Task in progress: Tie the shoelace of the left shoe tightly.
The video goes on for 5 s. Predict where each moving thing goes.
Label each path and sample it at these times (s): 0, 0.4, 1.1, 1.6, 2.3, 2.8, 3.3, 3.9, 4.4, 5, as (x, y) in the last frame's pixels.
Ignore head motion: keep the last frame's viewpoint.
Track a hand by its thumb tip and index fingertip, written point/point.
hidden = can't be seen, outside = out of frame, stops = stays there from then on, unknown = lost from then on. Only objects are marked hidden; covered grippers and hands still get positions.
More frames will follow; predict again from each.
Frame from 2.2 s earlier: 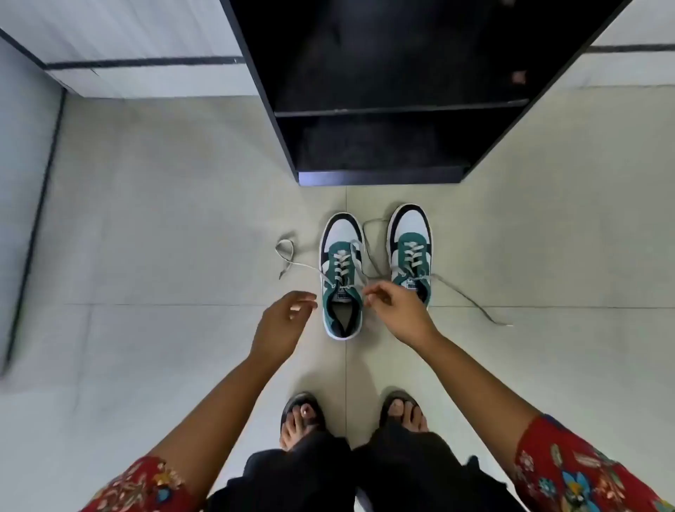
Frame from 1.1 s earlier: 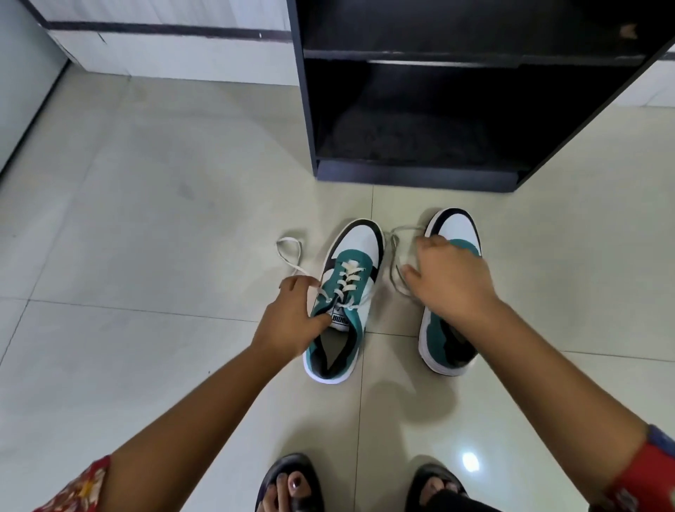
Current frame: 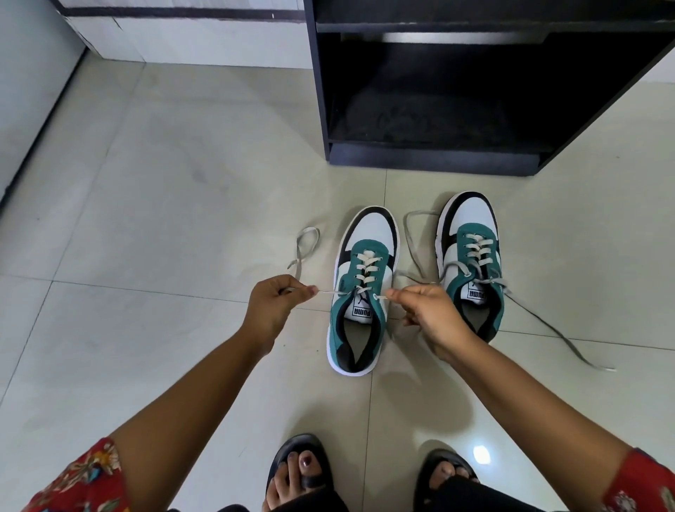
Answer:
left hand: (316, 290)/(302, 303) (306, 280)/(299, 269) (316, 279)/(323, 287) (342, 237)/(365, 235) (343, 244)/(341, 275) (342, 235)/(338, 262) (281, 283)/(273, 277) (320, 281)/(323, 276) (331, 289)/(334, 291) (314, 293)/(322, 301)
right hand: (387, 290)/(409, 310) (394, 275)/(398, 277) (398, 276)/(392, 281) (352, 250)/(343, 256) (356, 272)/(346, 235) (409, 227)/(387, 230) (481, 286)/(473, 270) (406, 290)/(425, 305) (383, 298)/(394, 306) (392, 304)/(403, 316)

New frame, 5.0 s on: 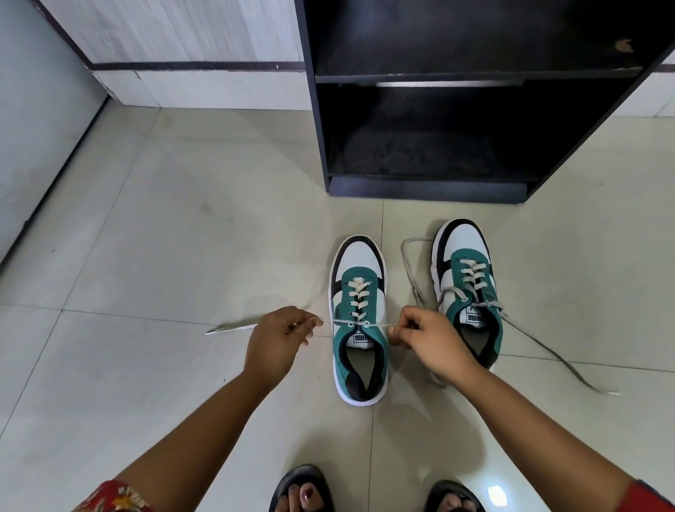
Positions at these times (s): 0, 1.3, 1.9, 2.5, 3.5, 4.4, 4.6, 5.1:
teal, white and black laced sneaker: (359, 319) (357, 320) (357, 318) (358, 320) (357, 321) (359, 316) (358, 319) (344, 293)
left hand: (314, 318)/(322, 326) (352, 300)/(360, 278) (356, 291)/(358, 295) (345, 303)/(345, 300) (310, 297)/(317, 305) (324, 302)/(309, 311) (318, 301)/(316, 319) (317, 268)/(333, 288)
right hand: (390, 328)/(400, 340) (362, 295)/(363, 290) (371, 286)/(370, 289) (368, 286)/(364, 292) (412, 306)/(398, 304) (392, 308)/(403, 320) (383, 323)/(395, 327) (358, 306)/(365, 271)

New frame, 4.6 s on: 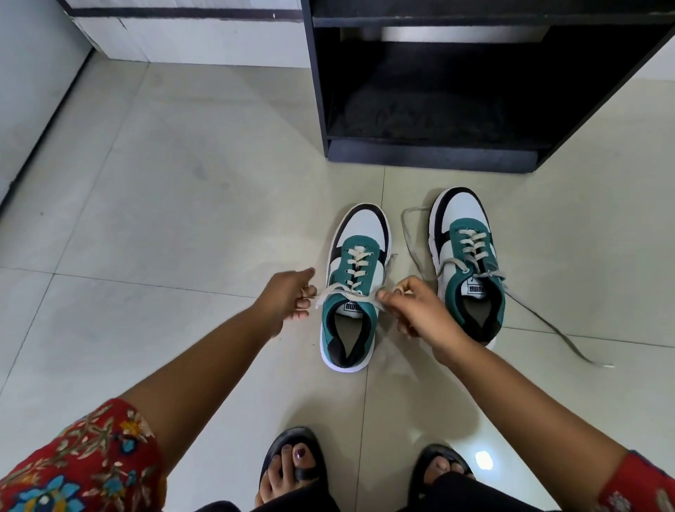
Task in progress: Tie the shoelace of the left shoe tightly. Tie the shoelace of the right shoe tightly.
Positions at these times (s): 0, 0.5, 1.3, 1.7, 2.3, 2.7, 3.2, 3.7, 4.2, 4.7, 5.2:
teal, white and black laced sneaker: (354, 287) (340, 261) (343, 255) stops
teal, white and black laced sneaker: (467, 267) (467, 267) (476, 271) (478, 268) (473, 271) (477, 270) (479, 270) (477, 275) (489, 274) (483, 275) (495, 280)
left hand: (313, 268)/(312, 286) (312, 232)/(329, 254) (456, 262)/(457, 257) (462, 258)/(461, 258) (414, 257)/(404, 260) (436, 266)/(439, 275) (473, 249)/(483, 253) (445, 250)/(460, 258) (488, 269)/(488, 268) (469, 248)/(466, 275) (478, 233)/(445, 260)
right hand: (379, 291)/(392, 295) (355, 273)/(363, 238) (503, 281)/(501, 277) (495, 274)/(495, 276) (530, 287)/(532, 298) (521, 289)/(506, 315) (508, 262)/(495, 261) (507, 267)/(495, 276) (502, 267)/(492, 274) (479, 289)/(472, 258) (555, 247)/(553, 262)

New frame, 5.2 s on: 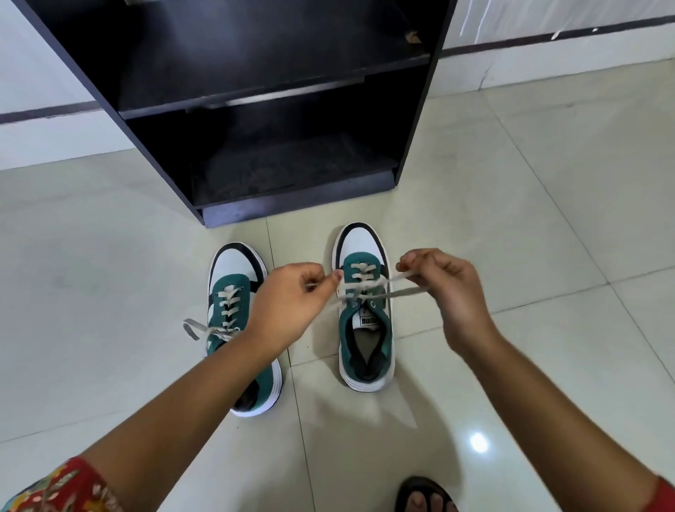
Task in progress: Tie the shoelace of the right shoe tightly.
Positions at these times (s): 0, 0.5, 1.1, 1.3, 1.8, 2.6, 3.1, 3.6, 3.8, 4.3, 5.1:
left hand: (340, 266)/(318, 301) (321, 308)/(335, 284) (345, 299)/(352, 285) (343, 299)/(341, 300) (334, 303)/(331, 306) (330, 271)/(335, 289) (331, 270)/(345, 287) (362, 280)/(368, 274) (361, 279)/(369, 267) (364, 288)/(351, 284) (358, 289)/(339, 282)
right hand: (404, 258)/(405, 273) (422, 324)/(419, 311) (384, 308)/(379, 295) (381, 299)/(388, 307) (385, 303)/(391, 315) (396, 268)/(389, 286) (389, 271)/(372, 277) (375, 280)/(385, 272) (370, 285)/(374, 270) (378, 272)/(376, 272) (368, 287)/(373, 287)

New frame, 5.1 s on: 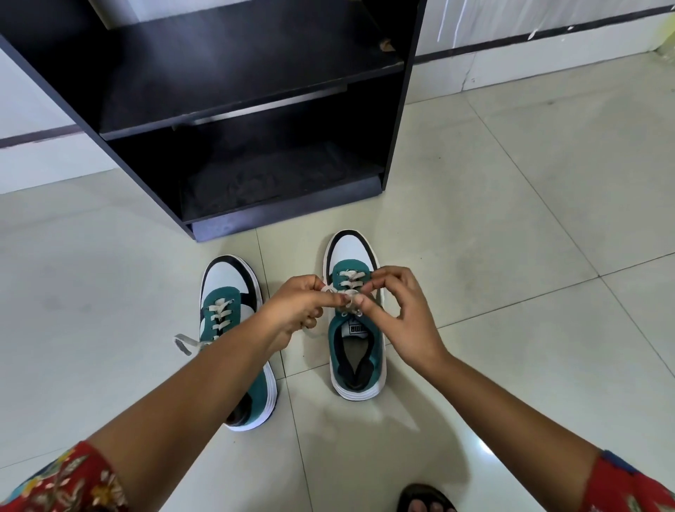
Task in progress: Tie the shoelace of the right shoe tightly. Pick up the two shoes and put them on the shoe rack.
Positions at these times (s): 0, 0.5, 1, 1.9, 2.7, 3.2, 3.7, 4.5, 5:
teal, white and black laced sneaker: (231, 336) (231, 336) (231, 336) (231, 336) (231, 336) (237, 336) (194, 188) (138, 131) outside
teal, white and black laced sneaker: (354, 315) (354, 315) (351, 314) (352, 313) (345, 322) (331, 318) (300, 175) (241, 33) outside
left hand: (348, 299)/(328, 293) (348, 287)/(347, 292) (307, 284)/(308, 295) (315, 305)/(303, 305) (257, 366)/(253, 349) (251, 412)/(229, 410) (182, 324)/(132, 322) (58, 294)/outside unknown
right hand: (356, 297)/(362, 296) (366, 299)/(363, 297) (391, 296)/(391, 300) (399, 296)/(399, 302) (354, 367)/(366, 330) (331, 362)/(341, 346) (330, 281)/(360, 282) (277, 174)/(335, 177) outside

